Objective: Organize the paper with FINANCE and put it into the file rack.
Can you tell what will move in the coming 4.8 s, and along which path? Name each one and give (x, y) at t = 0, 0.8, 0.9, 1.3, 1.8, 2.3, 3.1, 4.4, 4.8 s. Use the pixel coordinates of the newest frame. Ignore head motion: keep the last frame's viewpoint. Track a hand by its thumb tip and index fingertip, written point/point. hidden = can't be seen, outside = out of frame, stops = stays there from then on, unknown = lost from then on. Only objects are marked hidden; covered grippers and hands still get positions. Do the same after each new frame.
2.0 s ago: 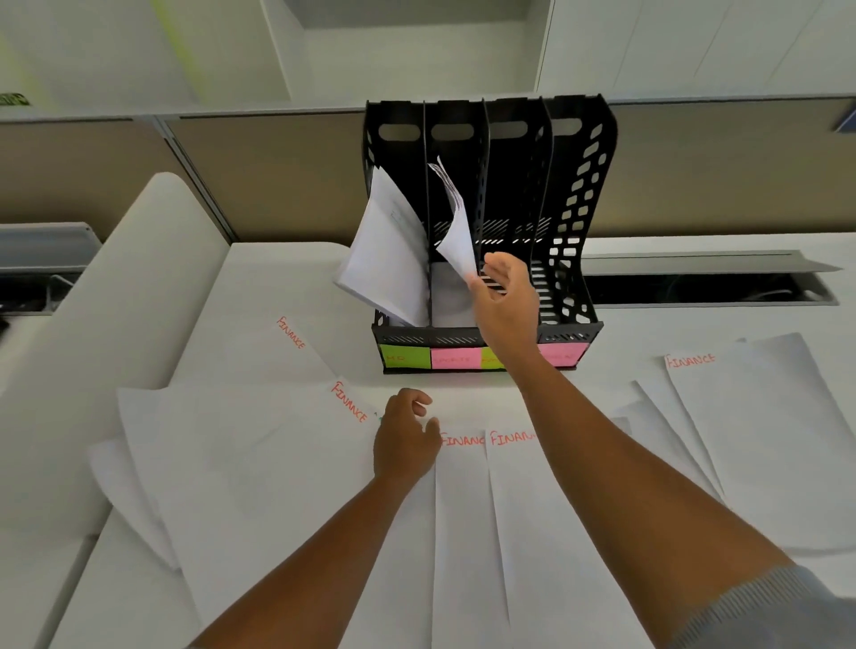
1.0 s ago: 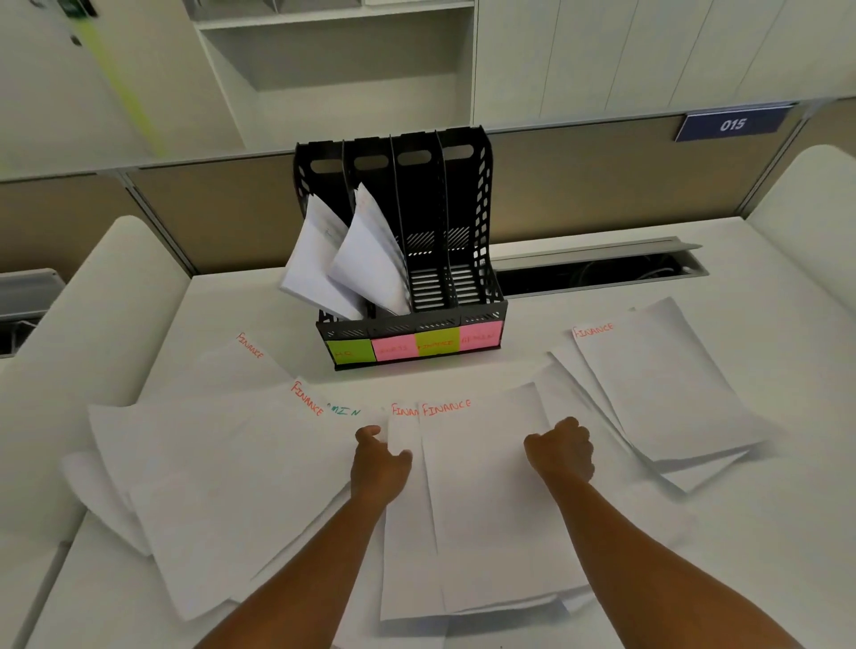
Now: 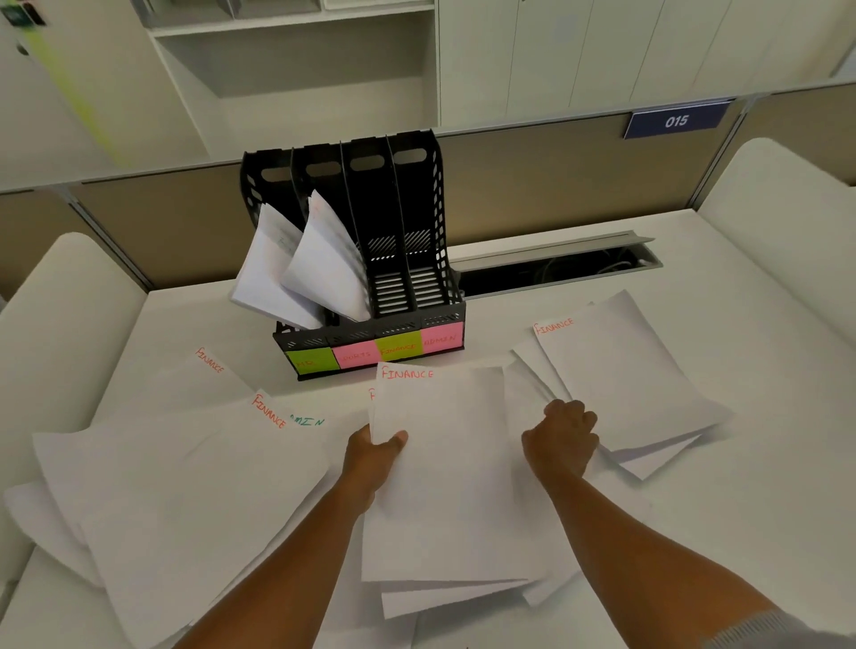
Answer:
FINANCE paper stack: (452, 475) (469, 464) (470, 465) (459, 506) (438, 478) (407, 465) (411, 473) (388, 484) (385, 479)
FINANCE paper sheet: (622, 372) (620, 373) (600, 375) (480, 401) (433, 455) (407, 454) (411, 465) hidden hidden
FINANCE paper sheet: (194, 508) (194, 508) (194, 508) (194, 508) (194, 508) (194, 508) (258, 497) (376, 497) (377, 489)
FINANCE paper sheet: (154, 408) (154, 408) (154, 408) (154, 408) (154, 408) (154, 408) (154, 408) (143, 440) (146, 441)
left hand: (404, 431)/(397, 427) (426, 421)/(414, 418) (424, 422)/(412, 419) (406, 413)/(405, 419) (381, 431)/(377, 423) (338, 434)/(327, 431) (352, 455)/(333, 426) (255, 421)/(224, 394) (225, 429)/(209, 403)
right hand: (544, 434)/(549, 419) (593, 421)/(585, 404) (575, 406)/(569, 389) (444, 457)/(436, 429) (442, 420)/(454, 403) (439, 452)/(444, 442) (452, 467)/(440, 459) (416, 443)/(414, 440) (411, 432)/(412, 430)

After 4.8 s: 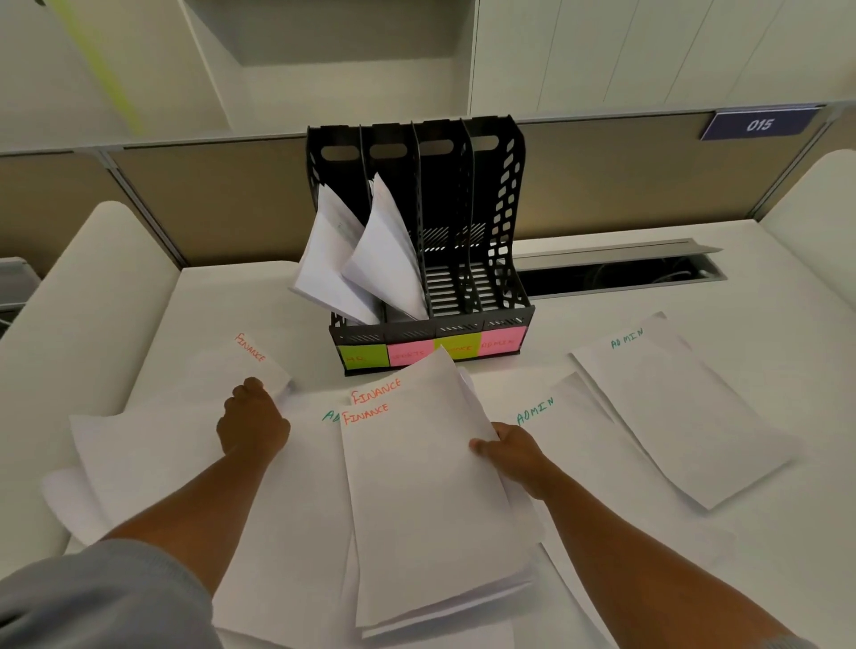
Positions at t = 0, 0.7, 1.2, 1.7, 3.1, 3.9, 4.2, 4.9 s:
FINANCE paper stack: (431, 484) (428, 508) (453, 489) (441, 408) (436, 360) (433, 353) (435, 350) (436, 321)
FINANCE paper sheet: (181, 428) (400, 508) (446, 487) hidden hidden hidden hidden hidden
left hand: (271, 424)/(255, 396) (428, 416)/(423, 414) (414, 387)/(375, 385) (411, 394)/(397, 386) (423, 336)/(384, 322) (434, 364)/(396, 337) (424, 338)/(383, 319) (335, 285)/(385, 282)
right hand: (474, 443)/(472, 439) (473, 439)/(470, 444) (488, 455)/(483, 441) (499, 403)/(501, 391) (477, 355)/(495, 342) (476, 368)/(480, 349) (485, 362)/(481, 351) (505, 337)/(504, 328)

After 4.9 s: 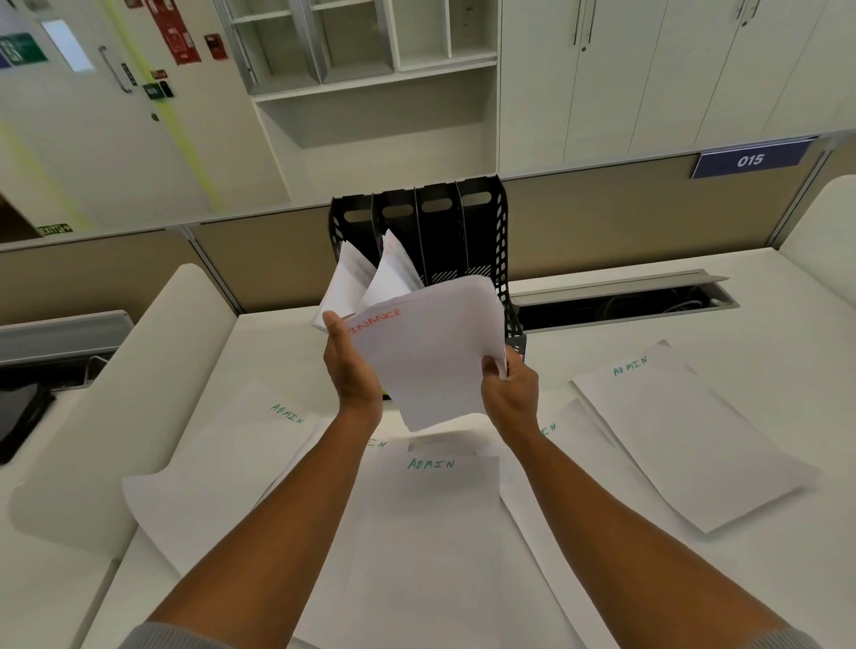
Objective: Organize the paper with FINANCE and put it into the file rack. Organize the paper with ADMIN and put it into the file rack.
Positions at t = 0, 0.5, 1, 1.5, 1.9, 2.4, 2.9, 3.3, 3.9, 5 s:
FINANCE paper stack: (428, 348) (437, 351) (429, 361) (480, 249) (455, 247) (436, 267) (438, 288) stops
ADMIN paper stack: (421, 555) (421, 555) (421, 555) (421, 555) (421, 555) (421, 555) (421, 555) (409, 526) (386, 519) (405, 512)
ADMIN paper sheet: (218, 468) (218, 468) (218, 468) (218, 468) (218, 468) (218, 468) (218, 468) (218, 468) (217, 487) (301, 515)
left hand: (332, 315)/(374, 313) (418, 377)/(390, 360) (397, 375)/(382, 365) (417, 454)/(393, 425) (415, 454)/(389, 423) (414, 452)/(392, 423) (405, 439)/(410, 434) (378, 424)/(377, 418) (305, 437)/(274, 426) (302, 455)/(261, 447)
right hand: (485, 359)/(485, 352) (470, 362)/(477, 347) (485, 382)/(477, 386) (509, 304)/(500, 290) (479, 300)/(470, 278) (450, 313)/(446, 291) (428, 310)/(446, 297) (422, 410)/(445, 398) (424, 454)/(432, 447) (457, 463)/(455, 462)

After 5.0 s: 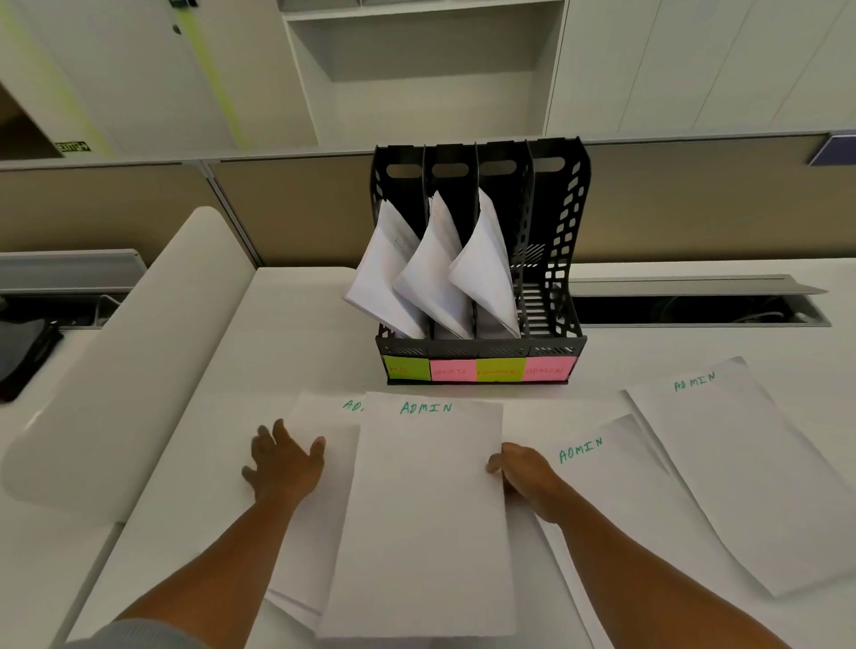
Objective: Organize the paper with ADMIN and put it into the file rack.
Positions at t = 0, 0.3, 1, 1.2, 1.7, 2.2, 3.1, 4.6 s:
ADMIN paper stack: (425, 511) (402, 506) (444, 507) (437, 504) (453, 501) (488, 538) (547, 555) (515, 554)
ADMIN paper sheet: (314, 502) (323, 477) hidden hidden hidden hidden hidden hidden
ADMIN paper sheet: (649, 522) (649, 522) (649, 522) (650, 522) (588, 538) (532, 513) (581, 519) (516, 539)
ADMIN paper sheet: (749, 468) (749, 468) (749, 468) (749, 468) (749, 468) (749, 468) (751, 468) (580, 505)
left hand: (320, 439)/(276, 423) (320, 434)/(295, 429) (397, 472)/(379, 452) (382, 481)/(382, 453) (408, 472)/(408, 450) (473, 438)/(456, 439) (523, 469)/(507, 455) (463, 470)/(465, 454)
right hand: (491, 472)/(489, 471) (487, 478)/(482, 484) (511, 447)/(534, 438) (522, 490)/(552, 461) (540, 430)/(538, 450) (497, 421)/(492, 434) (663, 466)/(666, 451) (540, 451)/(558, 472)

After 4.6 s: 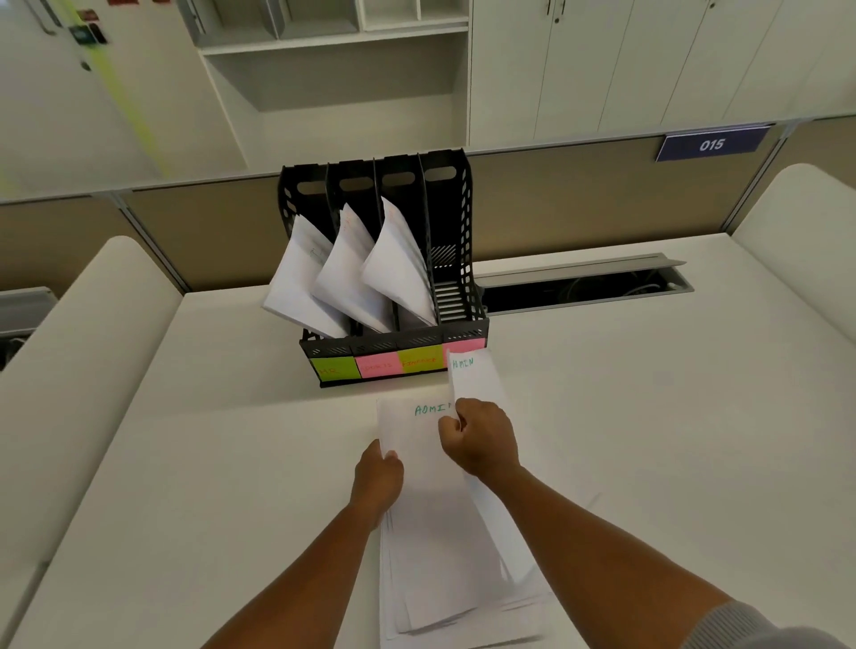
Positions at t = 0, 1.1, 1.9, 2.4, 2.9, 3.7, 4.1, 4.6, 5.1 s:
ADMIN paper stack: (448, 522) (432, 497) (405, 395) (401, 392) (399, 398) (404, 398) (406, 405) (413, 430) (414, 415)
ADMIN paper sheet: (502, 468) (429, 487) hidden hidden hidden hidden hidden hidden hidden
left hand: (390, 451)/(394, 438) (382, 451)/(377, 443) (372, 374)/(369, 365) (380, 388)/(344, 368) (357, 375)/(338, 361) (376, 389)/(349, 368) (362, 411)/(351, 399) (365, 408)/(361, 408) (364, 385)/(364, 401)
right hand: (450, 419)/(465, 433) (462, 436)/(498, 420) (449, 377)/(455, 374) (434, 395)/(443, 381) (441, 395)/(442, 374) (453, 407)/(450, 389) (469, 418)/(461, 401) (465, 411)/(459, 396) (469, 385)/(462, 380)

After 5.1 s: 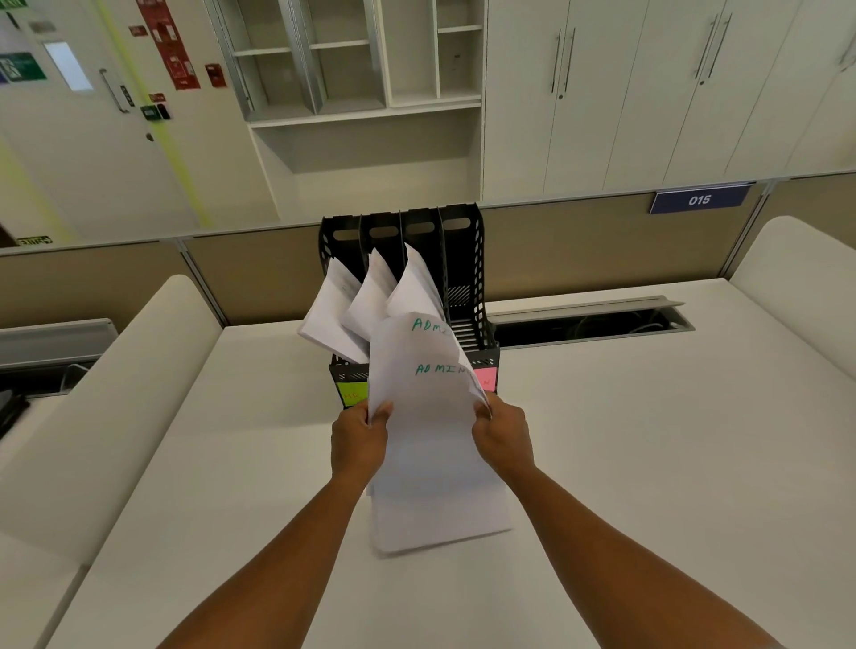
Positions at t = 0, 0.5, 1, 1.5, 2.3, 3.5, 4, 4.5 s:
ADMIN paper stack: (431, 431) (432, 372) (431, 385) (429, 398) (430, 396) (474, 254) (460, 256) (456, 291)
left hand: (387, 401)/(386, 417) (398, 385)/(397, 378) (412, 403)/(404, 400) (404, 414)/(399, 423) (391, 421)/(391, 431) (424, 432)/(416, 418) (426, 433)/(421, 415) (422, 420)/(415, 405)
right hand: (481, 404)/(474, 400) (459, 376)/(457, 367) (459, 397)/(455, 394) (466, 419)/(462, 421) (459, 397)/(463, 415) (492, 286)/(490, 296) (474, 292)/(466, 295) (468, 325)/(469, 320)

